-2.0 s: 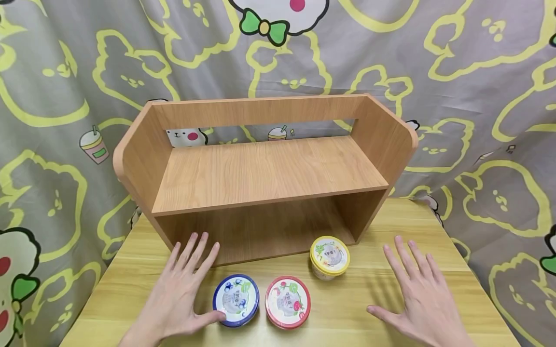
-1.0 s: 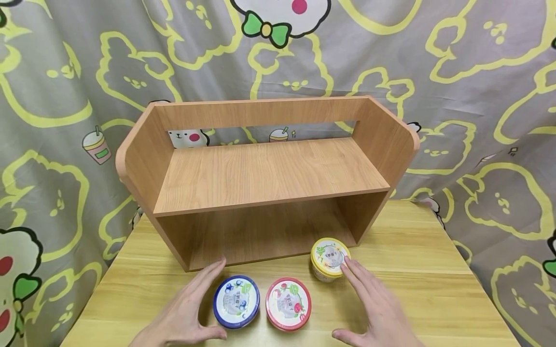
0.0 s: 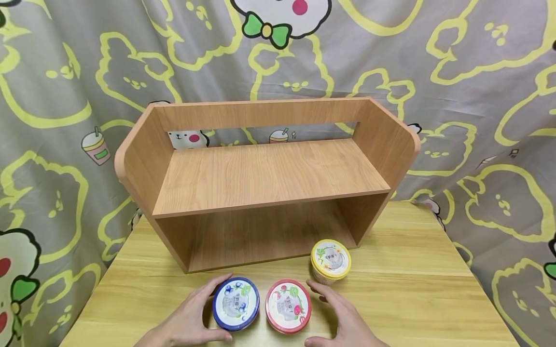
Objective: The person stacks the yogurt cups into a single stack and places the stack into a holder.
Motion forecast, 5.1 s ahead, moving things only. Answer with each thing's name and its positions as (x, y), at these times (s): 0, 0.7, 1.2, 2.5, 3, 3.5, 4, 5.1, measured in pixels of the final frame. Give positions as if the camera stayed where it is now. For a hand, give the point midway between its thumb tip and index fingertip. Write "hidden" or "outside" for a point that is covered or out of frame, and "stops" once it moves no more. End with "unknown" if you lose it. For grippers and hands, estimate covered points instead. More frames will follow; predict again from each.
blue-lidded yogurt cup: (235, 304) (235, 304) (235, 304) (236, 303) (236, 303) (236, 303) (232, 307) (233, 319)
red-lidded yogurt cup: (288, 307) (288, 307) (288, 306) (287, 303) (288, 291) (278, 282) (260, 279) (236, 286)
right hand: (307, 313) (299, 311) (294, 311) (293, 306) (294, 296) (286, 286) (267, 281) (246, 286)

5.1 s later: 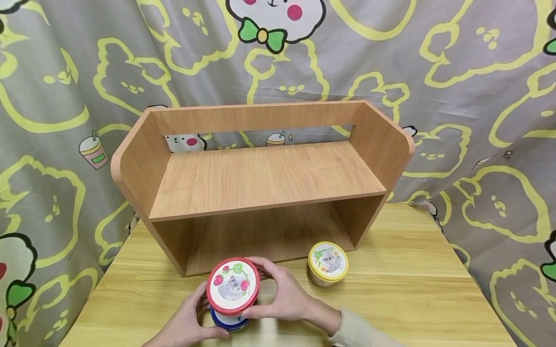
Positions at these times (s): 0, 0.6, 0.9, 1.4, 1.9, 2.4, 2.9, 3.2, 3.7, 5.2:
right hand: (243, 289) (240, 291) (240, 291) (239, 292) (242, 290) (268, 283) (310, 265) (322, 260) (333, 254) (336, 265)

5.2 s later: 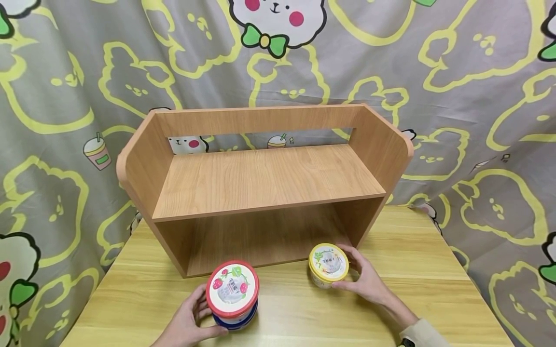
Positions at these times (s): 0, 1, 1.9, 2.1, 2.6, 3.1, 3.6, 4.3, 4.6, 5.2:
yellow-lidded yogurt cup: (328, 265) (322, 259) (302, 254) (296, 254) (277, 251) (252, 256) (238, 265) (229, 268) stops
right hand: (336, 267) (329, 261) (311, 255) (305, 255) (286, 250) (262, 255) (248, 262) (239, 264) stops

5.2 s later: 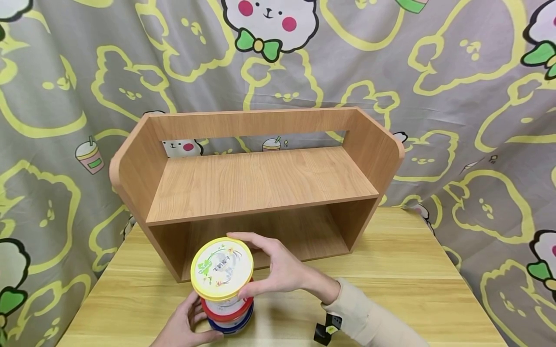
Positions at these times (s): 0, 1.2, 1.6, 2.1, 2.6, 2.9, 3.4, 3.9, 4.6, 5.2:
blue-lidded yogurt cup: (230, 328) (230, 327) (231, 327) (231, 327) (231, 327) (230, 327) (231, 327) (233, 322) (245, 303) (253, 292)
red-lidded yogurt cup: (227, 311) (227, 311) (227, 311) (227, 311) (227, 311) (227, 311) (227, 311) (233, 304) (246, 275) (258, 262)
yellow-lidded yogurt cup: (222, 271) (222, 271) (222, 271) (222, 271) (222, 271) (222, 271) (222, 271) (224, 266) (245, 243) (257, 225)
left hand: (216, 307) (218, 306) (219, 305) (219, 305) (220, 305) (220, 306) (221, 306) (223, 303) (237, 289) (245, 278)
right hand: (233, 267) (306, 249) (347, 242) (376, 235) (378, 227) (373, 224) stops

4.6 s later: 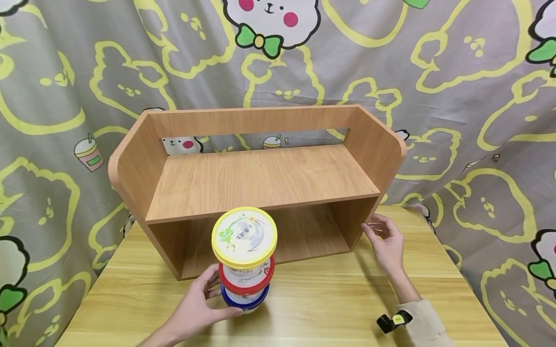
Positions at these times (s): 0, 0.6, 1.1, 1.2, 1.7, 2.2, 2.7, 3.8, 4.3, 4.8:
blue-lidded yogurt cup: (245, 302) (253, 291) (255, 278) (255, 274) (252, 253) (249, 223) (262, 204) (273, 184) stops
red-lidded yogurt cup: (247, 281) (256, 266) (258, 249) (258, 243) (253, 215) (251, 187) (265, 166) (278, 144) stops
yellow-lidded yogurt cup: (245, 242) (257, 223) (259, 203) (260, 197) (253, 158) (249, 121) (265, 97) (279, 88) stops
left hand: (237, 287) (245, 277) (246, 264) (246, 261) (242, 233) (238, 203) (252, 182) (264, 163) stops

